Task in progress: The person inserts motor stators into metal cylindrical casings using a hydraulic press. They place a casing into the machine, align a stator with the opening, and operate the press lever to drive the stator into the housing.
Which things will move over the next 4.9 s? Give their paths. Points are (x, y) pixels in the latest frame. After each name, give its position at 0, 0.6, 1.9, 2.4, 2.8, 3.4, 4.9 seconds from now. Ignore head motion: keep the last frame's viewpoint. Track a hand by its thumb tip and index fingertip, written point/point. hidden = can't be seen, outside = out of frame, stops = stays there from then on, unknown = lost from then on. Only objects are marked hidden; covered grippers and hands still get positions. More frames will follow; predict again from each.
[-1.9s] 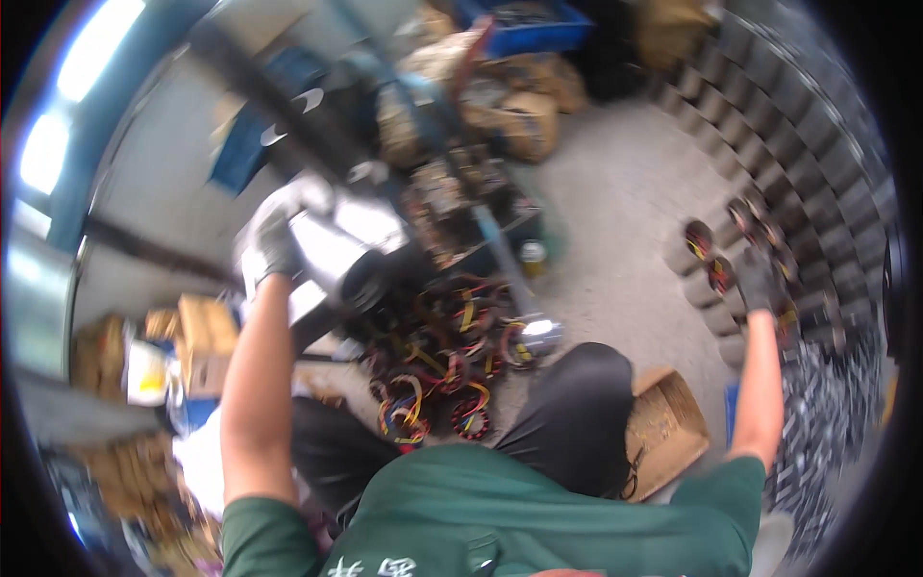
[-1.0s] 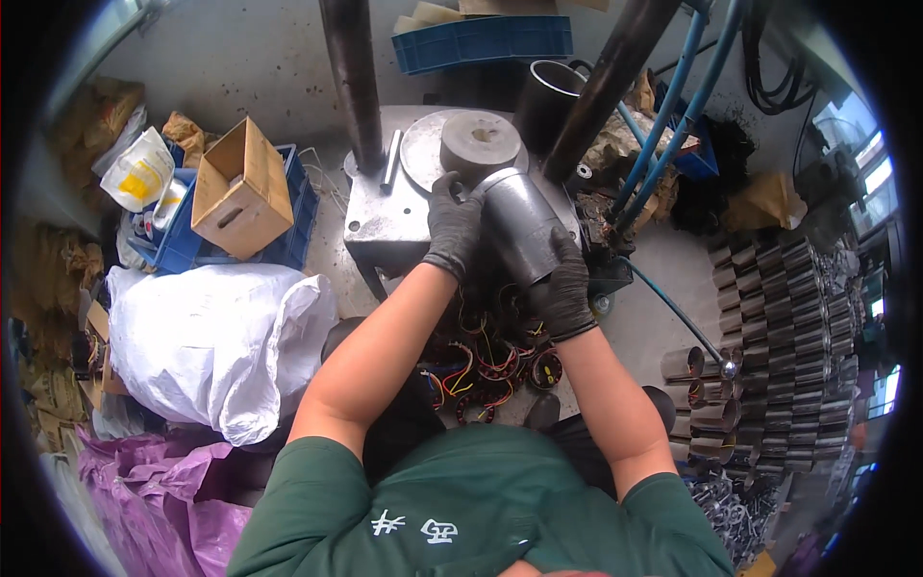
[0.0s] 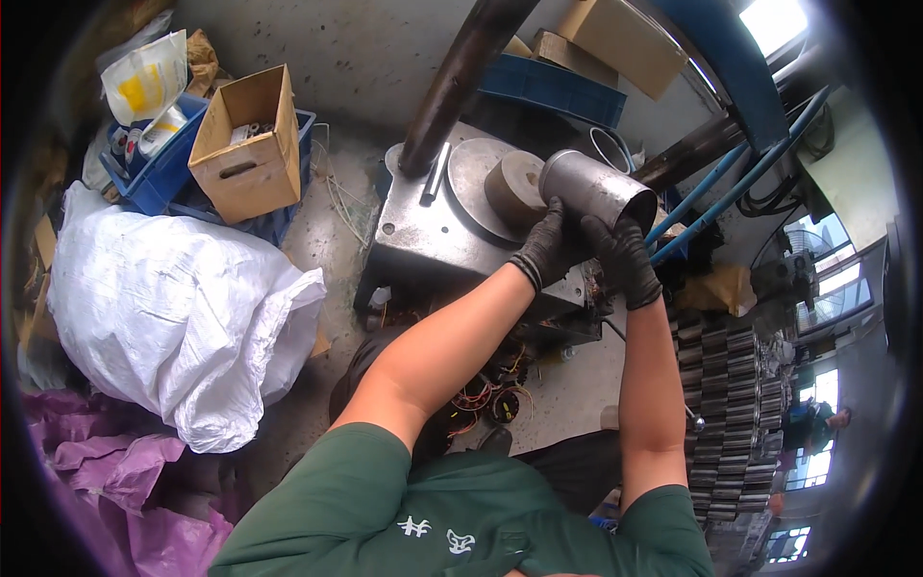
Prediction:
metal cylindrical casing: (596, 193) (549, 140) (553, 154) stops
left hand: (555, 190)/(586, 199) (532, 173)/(541, 183) (522, 200)/(526, 202) (526, 226)/(526, 229) (519, 235)/(521, 234) (559, 308)/(559, 284) (561, 284)/(563, 264)
right hand: (585, 220)/(592, 205) (558, 143)/(554, 137) (515, 369)/(510, 358) (471, 329)/(478, 307) (484, 341)/(486, 309) (629, 298)/(622, 293) (611, 311)/(597, 267)

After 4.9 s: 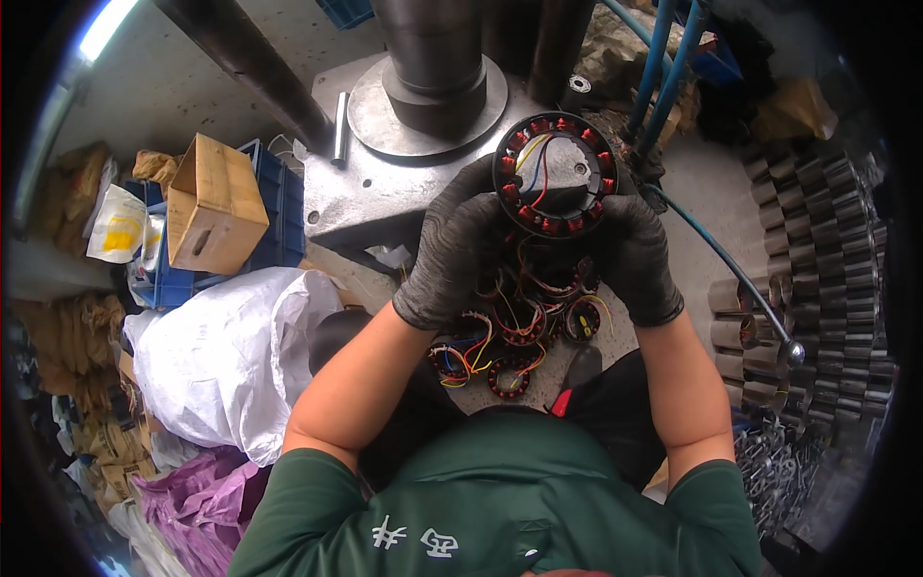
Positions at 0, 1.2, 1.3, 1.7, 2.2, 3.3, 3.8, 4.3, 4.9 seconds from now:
motor stator with colored wires: (554, 175) (592, 179) (602, 174) (587, 194) (576, 228) (584, 204) (564, 188) (469, 140) (503, 152)
left hand: (505, 195)/(519, 159) (560, 261)/(554, 199) (562, 259)/(565, 214) (540, 220)/(534, 196) (545, 240)/(562, 198) (570, 237)/(520, 158) (576, 247)/(554, 189) (444, 171)/(476, 156) (500, 199)/(500, 179)
right hand: (609, 203)/(577, 140) (634, 187)/(592, 143) (667, 170)/(601, 138) (659, 178)/(583, 152) (629, 228)/(566, 198) (657, 188)/(581, 165) (645, 178)/(560, 154) (592, 154)/(598, 138) (645, 185)/(645, 140)

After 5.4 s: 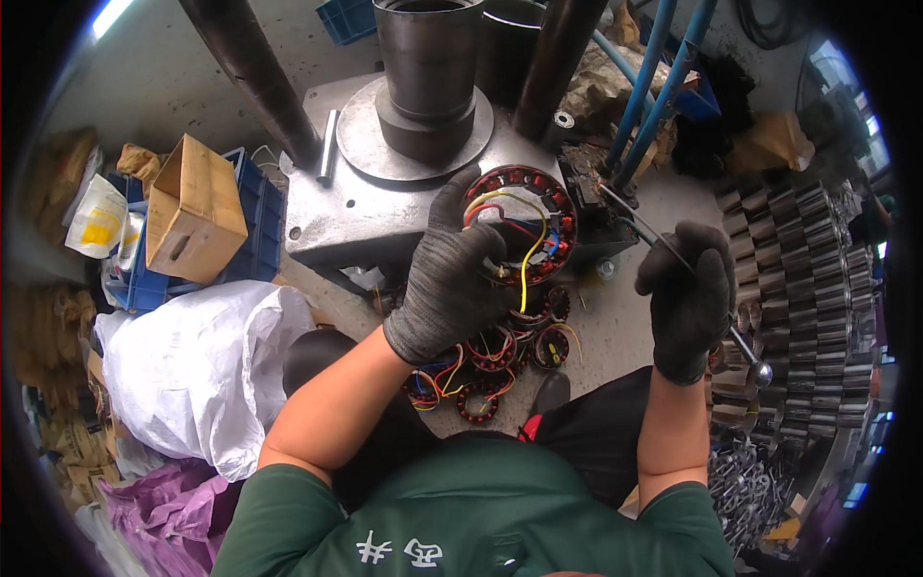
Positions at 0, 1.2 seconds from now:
motor stator with colored wires: (518, 224) (527, 241)
thin metal rod tool: (649, 231) (615, 250)
left hand: (526, 275)/(509, 246) (537, 294)/(516, 257)
right hand: (714, 260)/(681, 219) (622, 267)/(605, 248)

